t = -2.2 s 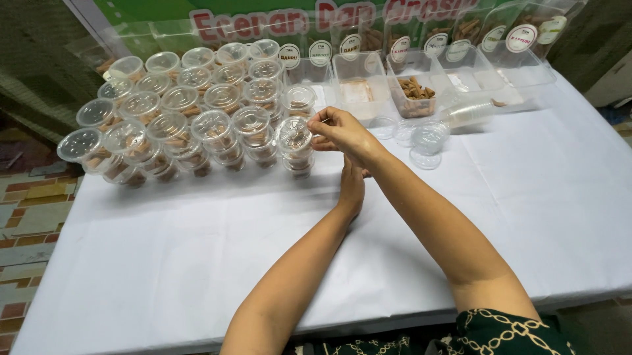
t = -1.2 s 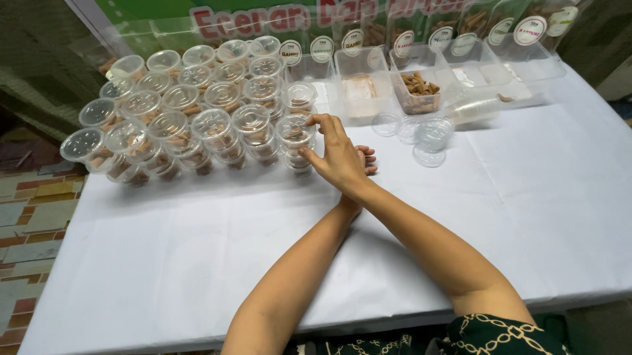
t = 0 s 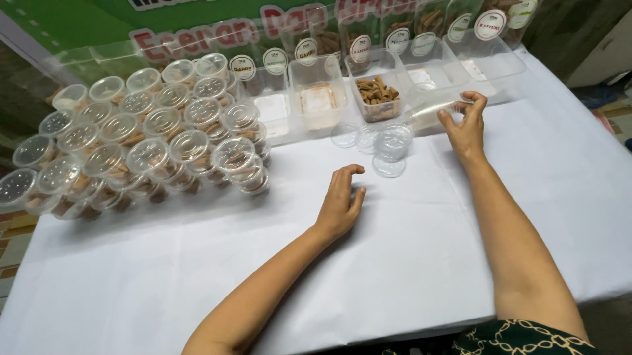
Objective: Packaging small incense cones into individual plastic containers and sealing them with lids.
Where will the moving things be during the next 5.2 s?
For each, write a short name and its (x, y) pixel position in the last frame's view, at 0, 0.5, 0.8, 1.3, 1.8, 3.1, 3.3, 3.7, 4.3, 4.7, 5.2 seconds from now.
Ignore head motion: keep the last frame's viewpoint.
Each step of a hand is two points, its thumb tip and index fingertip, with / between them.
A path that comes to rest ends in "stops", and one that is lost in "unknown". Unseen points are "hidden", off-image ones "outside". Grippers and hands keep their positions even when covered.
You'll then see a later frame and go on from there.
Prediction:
stack of empty clear cups: (434, 114) (450, 111) (454, 113) (449, 115) (447, 114) (423, 89) stops
brown incense cone: hidden hidden hidden hidden hidden (372, 77) (344, 121) (348, 134) (349, 139) stops
left hand: (360, 189)/(363, 173) (426, 133)/(435, 102) (427, 133)/(443, 96) (360, 137)/(344, 115) (339, 131)/(323, 121) (364, 145)/(342, 121) (365, 145)/(344, 118) (368, 146)/(346, 119) (366, 144)/(338, 126) (360, 139)/(336, 116) (364, 145)/(341, 112)
right hand: (440, 112)/(466, 94) (443, 116)/(464, 92) (449, 113)/(470, 90) (449, 119)/(469, 97) (457, 110)/(488, 87) (372, 80)/(371, 74) (352, 116)/(347, 111) (350, 139)/(346, 138) (385, 83)/(383, 82) (383, 91)/(380, 87) (357, 121)/(350, 116)

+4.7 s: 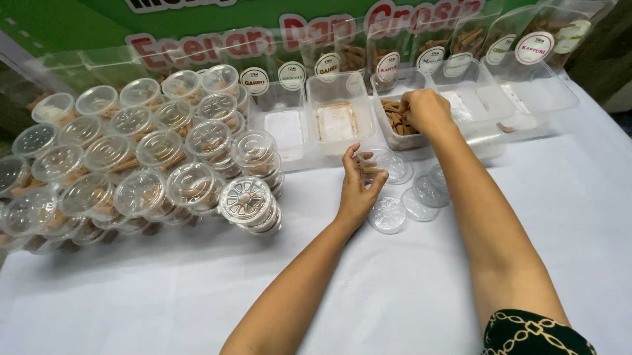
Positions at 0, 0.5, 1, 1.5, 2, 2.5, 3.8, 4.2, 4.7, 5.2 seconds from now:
brown incense cone: hidden hidden hidden hidden hidden hidden hidden hidden (402, 113) (370, 138)
left hand: (385, 174)/(358, 146) (390, 181)/(365, 142) (393, 182)/(370, 141) (389, 175)/(362, 143) (390, 181)/(367, 145) (387, 180)/(361, 145) (385, 180)/(361, 143) (386, 180)/(363, 145) (385, 178)/(361, 144) (381, 176)/(356, 144)
right hand: (407, 115)/(404, 110) (385, 157)/(377, 150) (385, 155)/(378, 155) (400, 110)/(412, 132) (401, 112)/(406, 130) (410, 115)/(408, 104) (412, 102)/(413, 107) (395, 112)/(398, 130) (401, 117)/(406, 120) (376, 141)/(375, 134)

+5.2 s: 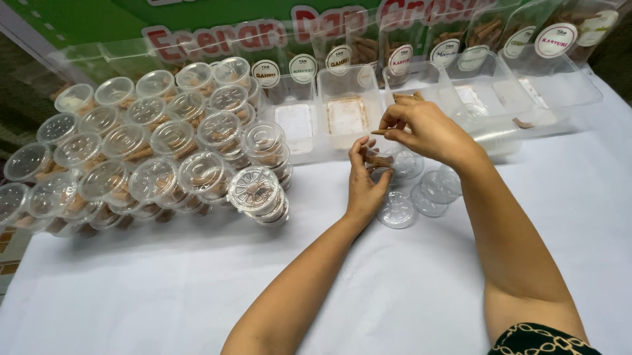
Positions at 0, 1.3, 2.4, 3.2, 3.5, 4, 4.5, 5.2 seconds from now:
small clear plastic cup: (379, 158) (379, 158) (364, 157) (363, 176) (348, 224) (332, 238) stops
clear round plastic lid: hidden hidden hidden hidden (389, 172) (334, 219) (339, 222) (338, 227)
left hand: (391, 172)/(366, 138) (391, 172)/(369, 139) (382, 169)/(352, 143) (378, 190)/(350, 160) (360, 239)/(338, 197) (344, 249)/(317, 202) (345, 247)/(323, 201) (344, 245)/(332, 208)
right hand: (386, 135)/(386, 128) (388, 147)/(388, 145) (403, 162)/(399, 149) (424, 157)/(411, 144) (400, 174)/(385, 160) (354, 226)/(340, 216) (357, 228)/(347, 217) (351, 233)/(344, 223)

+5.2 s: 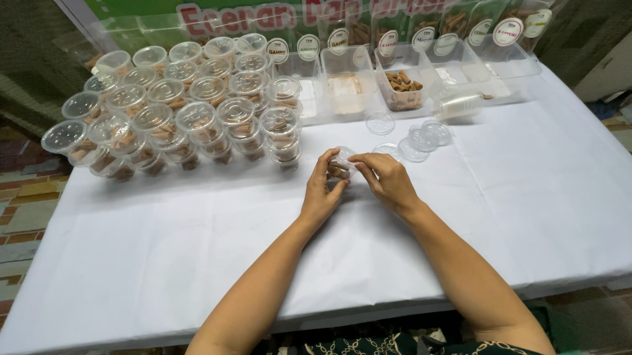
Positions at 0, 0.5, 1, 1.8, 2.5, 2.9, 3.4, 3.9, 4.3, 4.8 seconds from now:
clear round plastic lid: (345, 160) (351, 162) (349, 167) (340, 176) (333, 178) (348, 165) (349, 173) stops
left hand: (348, 180)/(339, 147) (356, 178)/(345, 161) (358, 184)/(348, 160) (349, 175)/(343, 166) (330, 162)/(326, 158) (335, 167)/(334, 150) (334, 167)/(341, 153) (335, 169)/(328, 149) (331, 165)/(339, 154) (336, 168)/(342, 160)
right hand: (356, 163)/(350, 157) (361, 162)/(361, 153) (360, 158)/(359, 159) (352, 176)/(351, 172) (348, 184)/(343, 158) (356, 161)/(350, 140) (357, 161)/(348, 153) (354, 162)/(348, 153) (355, 162)/(357, 153) (354, 163)/(356, 158)

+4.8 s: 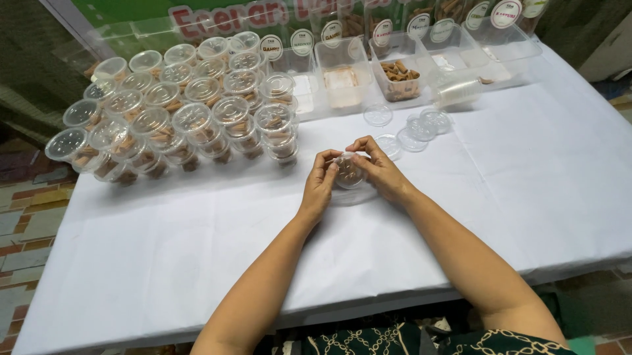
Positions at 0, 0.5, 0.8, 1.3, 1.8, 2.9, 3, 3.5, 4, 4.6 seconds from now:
small clear plastic cup: (347, 172) (348, 176) (354, 173) (354, 172) (350, 178) (353, 175) (353, 175) (354, 172) (342, 166) (317, 135)
clear round plastic lid: (347, 169) (348, 173) (354, 170) (354, 169) (350, 175) (353, 172) (353, 172) (354, 169) (342, 162) (317, 130)
left hand: (333, 163)/(339, 154) (334, 165)/(340, 157) (346, 174)/(335, 163) (345, 172)/(340, 163) (340, 170)/(342, 161) (342, 171)/(333, 160) (344, 172)/(337, 164) (343, 174)/(338, 162) (334, 168)/(326, 157) (328, 141)/(307, 127)
right hand: (351, 157)/(353, 152) (350, 159)/(352, 154) (355, 152)/(356, 150) (355, 153)/(355, 152) (348, 159)/(350, 157) (351, 155)/(351, 155) (353, 154)/(353, 153) (353, 153)/(353, 153) (352, 153)/(356, 149) (328, 130)/(331, 125)

